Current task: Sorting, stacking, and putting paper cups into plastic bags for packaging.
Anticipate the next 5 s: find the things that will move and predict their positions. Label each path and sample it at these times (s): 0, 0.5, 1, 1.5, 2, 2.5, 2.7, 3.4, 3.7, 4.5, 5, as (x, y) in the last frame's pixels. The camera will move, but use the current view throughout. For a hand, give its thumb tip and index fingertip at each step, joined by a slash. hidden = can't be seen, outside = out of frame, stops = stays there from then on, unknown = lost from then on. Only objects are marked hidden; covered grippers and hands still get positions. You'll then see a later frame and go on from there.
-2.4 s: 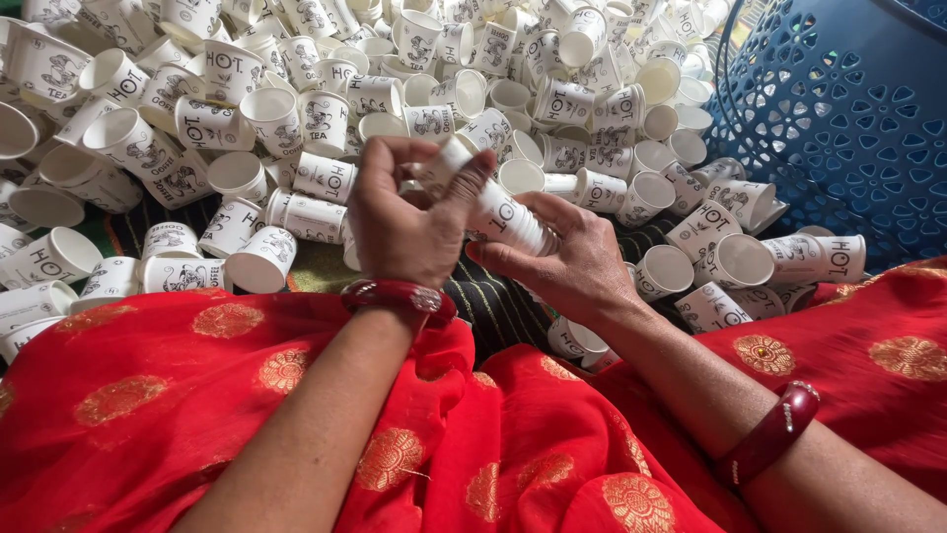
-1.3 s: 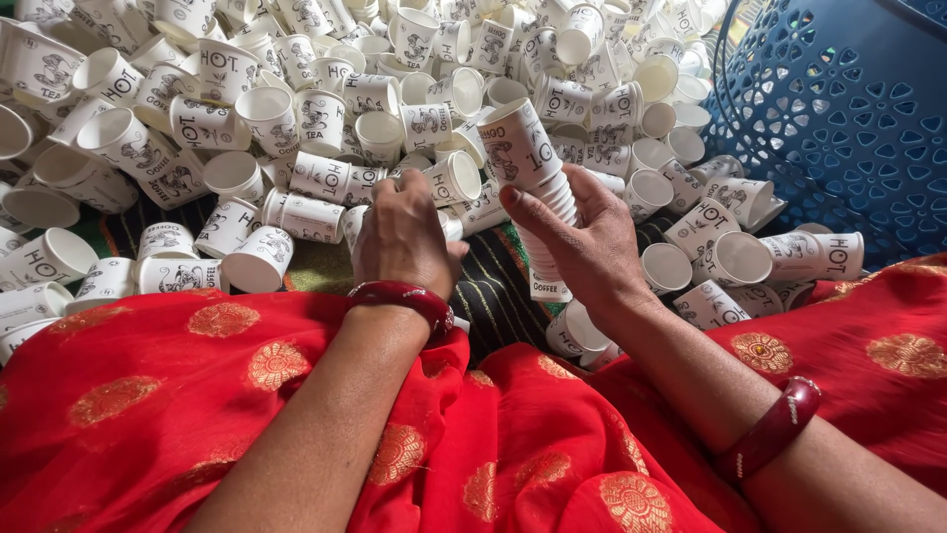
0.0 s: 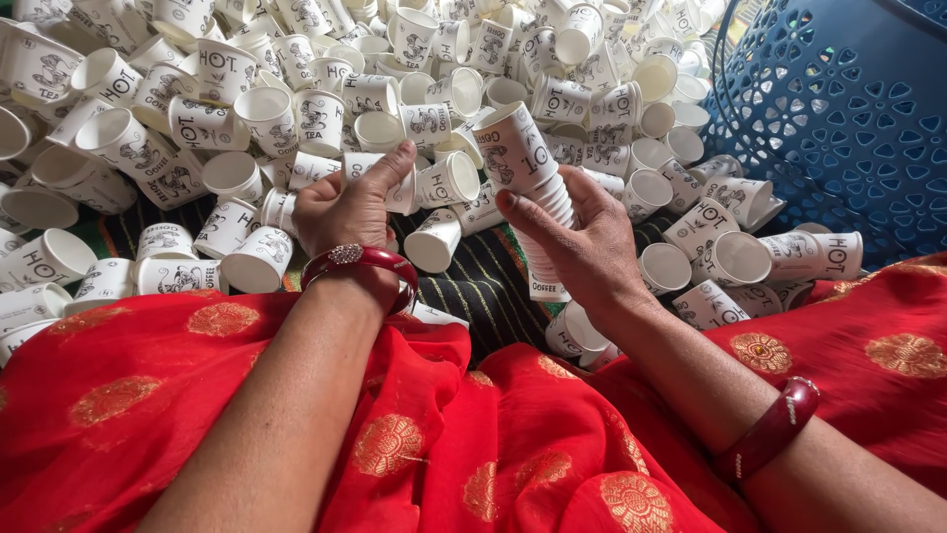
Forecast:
stack of nested paper cups: (530, 195) (526, 196) (502, 206) (505, 209) (512, 201) (512, 188) (506, 188) (505, 191) (506, 192) (504, 196) (510, 202)
white printed paper cup: (379, 181) (343, 151) (397, 137) (430, 139) (475, 167) hidden hidden hidden hidden hidden hidden
white printed paper cup: (434, 241) (434, 241) (434, 241) (434, 241) (434, 241) (434, 241) (434, 241) (466, 240) (478, 257) (386, 141) (426, 131)
left hand: (401, 146)/(363, 178) (347, 123)/(310, 151) (409, 125)/(376, 123) (454, 138)/(409, 123) (508, 173)/(452, 149) (424, 136)/(398, 123) (411, 211)/(371, 165) (479, 257)/(451, 223) (488, 282)/(465, 231) (398, 123)/(377, 130) (449, 134)/(415, 110)
right hand: (507, 205)/(522, 183) (503, 213)/(522, 186) (477, 250)/(511, 198) (479, 251)/(510, 198) (487, 244)/(517, 194) (486, 237)/(518, 182) (483, 238)/(515, 182) (484, 242)/(511, 184) stops

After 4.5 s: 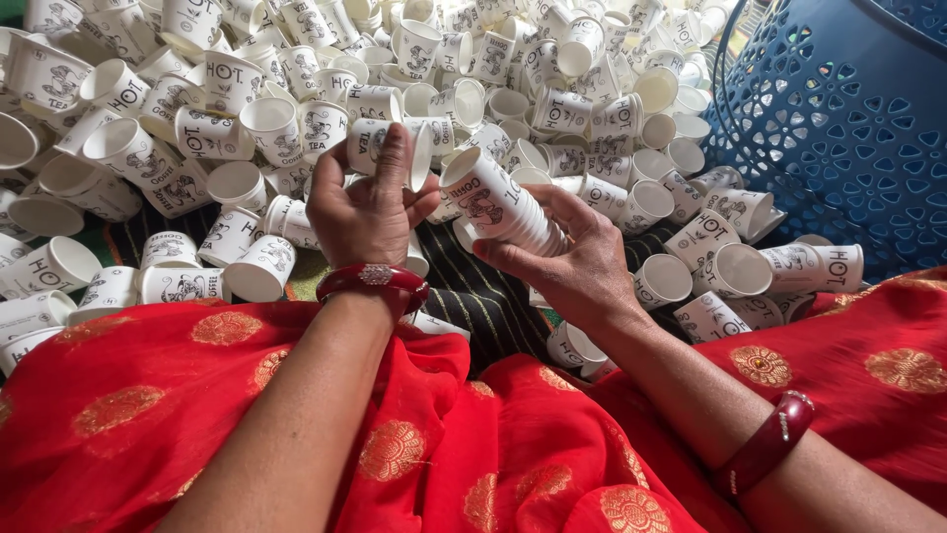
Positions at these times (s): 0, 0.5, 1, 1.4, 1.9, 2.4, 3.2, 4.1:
white printed paper cup: (389, 151) (429, 143) (481, 170) (492, 176) hidden hidden hidden hidden
white printed paper cup: (296, 222) (296, 222) (296, 222) (296, 222) (289, 201) (286, 193) (410, 167) (417, 120)
left hand: (400, 132)/(379, 139) (451, 143)/(417, 120) (515, 190)/(477, 136) (523, 202)/(489, 146) (362, 191)/(348, 159) (339, 238)/(337, 216) (426, 178)/(380, 152) (430, 122)/(373, 103)
right hand: (481, 254)/(509, 194) (482, 253)/(508, 197) (490, 245)/(517, 191) (499, 241)/(527, 194) (487, 239)/(515, 192) (487, 240)/(516, 195) (486, 246)/(514, 198) (478, 251)/(506, 202)

